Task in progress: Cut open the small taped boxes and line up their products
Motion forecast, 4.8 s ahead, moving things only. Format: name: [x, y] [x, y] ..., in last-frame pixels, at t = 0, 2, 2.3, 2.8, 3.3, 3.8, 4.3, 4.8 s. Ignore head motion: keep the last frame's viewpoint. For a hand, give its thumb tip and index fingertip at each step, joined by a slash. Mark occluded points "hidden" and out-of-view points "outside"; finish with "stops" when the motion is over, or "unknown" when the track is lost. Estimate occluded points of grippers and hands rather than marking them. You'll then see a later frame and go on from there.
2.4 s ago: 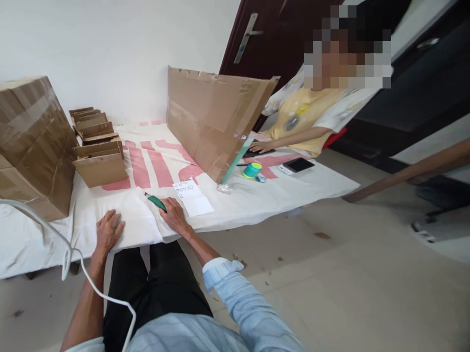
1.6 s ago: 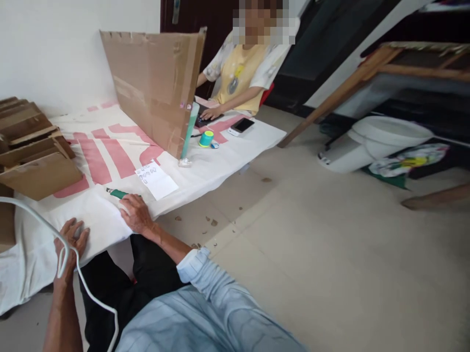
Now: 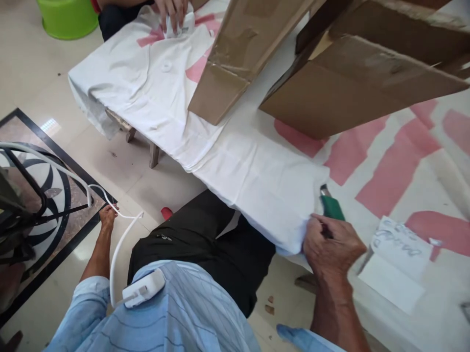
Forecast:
small white pen-like piece: [435, 242] [435, 242] [435, 242] [435, 242] [435, 242] [461, 212] [469, 211] outside
left hand: [115, 201]/[114, 202] [147, 183]/[145, 183] [216, 151]/[213, 150] [309, 171]/[306, 167] [297, 162]/[290, 161] [304, 159]/[292, 158] [394, 123]/[358, 126] outside
right hand: [312, 223]/[306, 221] [311, 218]/[301, 214] [349, 221]/[333, 211] [372, 238]/[372, 231] outside outside outside outside

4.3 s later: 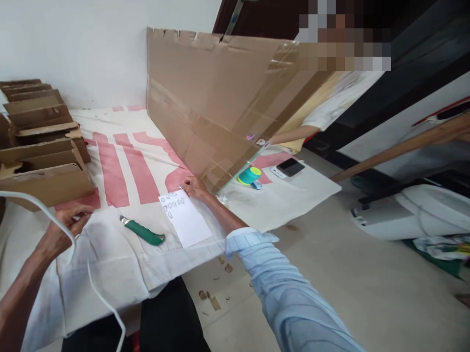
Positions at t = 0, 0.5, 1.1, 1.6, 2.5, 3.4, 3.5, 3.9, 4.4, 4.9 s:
small white pen-like piece: [181, 188] [163, 192] [158, 198] [155, 201] [161, 203] [189, 193] [187, 191] [183, 193] stops
left hand: [93, 215]/[94, 216] [154, 190]/[149, 197] [158, 203]/[156, 204] [156, 204]/[156, 206] [160, 206]/[161, 206] [179, 253]/[175, 247] stops
right hand: [181, 185]/[185, 188] [163, 192]/[165, 197] [157, 199]/[158, 203] [154, 202]/[156, 203] [159, 199]/[162, 203] [189, 195]/[190, 197] [186, 194]/[187, 197] [183, 195]/[185, 197] [183, 196]/[185, 196] [183, 197]/[183, 200]

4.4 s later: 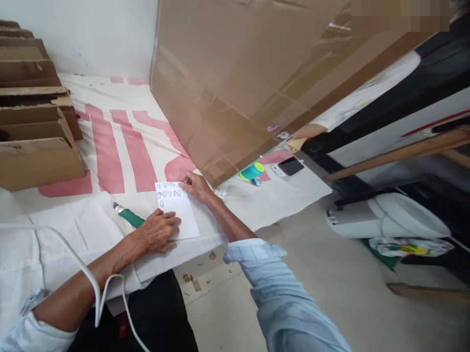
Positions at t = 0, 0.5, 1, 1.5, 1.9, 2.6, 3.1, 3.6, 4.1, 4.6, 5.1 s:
small white pen-like piece: [181, 183] [180, 184] [180, 184] [179, 181] [172, 182] stops

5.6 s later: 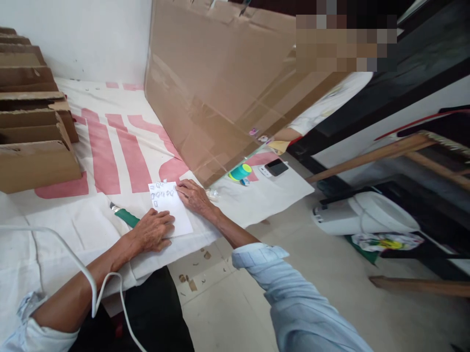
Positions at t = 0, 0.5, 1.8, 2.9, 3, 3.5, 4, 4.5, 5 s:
left hand: [169, 242]/[167, 237] [170, 243]/[166, 238] [170, 242]/[168, 238] [170, 242]/[169, 236] [169, 242]/[169, 236] [170, 242]/[170, 235] [170, 241]/[168, 236] [169, 242]/[166, 237] [146, 257]/[148, 249]
right hand: [179, 192]/[172, 193] [181, 189]/[174, 189] [177, 189]/[174, 190] [165, 210]/[153, 213] [166, 210]/[153, 213] [167, 212]/[154, 213] [178, 213]/[168, 212] [176, 216]/[169, 216] [177, 218]/[171, 217]

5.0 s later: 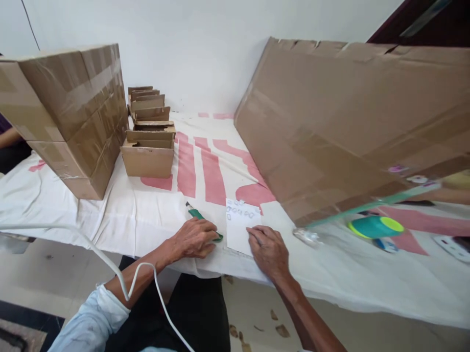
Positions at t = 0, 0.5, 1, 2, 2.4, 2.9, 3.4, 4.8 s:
small white pen-like piece: [242, 201] [242, 201] [242, 201] [242, 201] [242, 201] [242, 201] [242, 201] [250, 195]
left hand: [212, 246]/[215, 242] [179, 243]/[183, 237] [163, 245]/[167, 240] [203, 222]/[208, 224] [241, 239]/[237, 238] [240, 240]/[233, 241] [239, 244]/[231, 244] [238, 246]/[232, 246]
right hand: [252, 234]/[243, 231] [250, 232]/[243, 228] [251, 228]/[244, 227] [255, 224]/[250, 226] [259, 224]/[252, 222] [257, 213]/[247, 209] [266, 204]/[256, 202] [252, 192]/[257, 197]

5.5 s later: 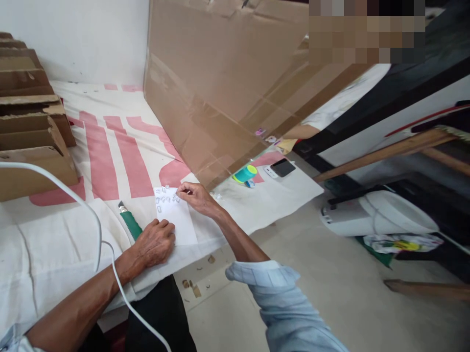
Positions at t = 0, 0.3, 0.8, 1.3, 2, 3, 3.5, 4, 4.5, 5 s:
small white pen-like piece: [176, 193] [170, 207] [165, 208] [165, 209] [165, 210] [164, 210] [163, 209] [167, 203] [169, 185] hidden
right hand: [176, 193]/[179, 197] [172, 207]/[172, 210] [168, 208]/[168, 212] [168, 210]/[166, 211] [168, 211]/[166, 214] [167, 209]/[164, 213] [165, 210]/[163, 209] [170, 207]/[165, 209] [172, 186]/[169, 191] [169, 187]/[172, 190]

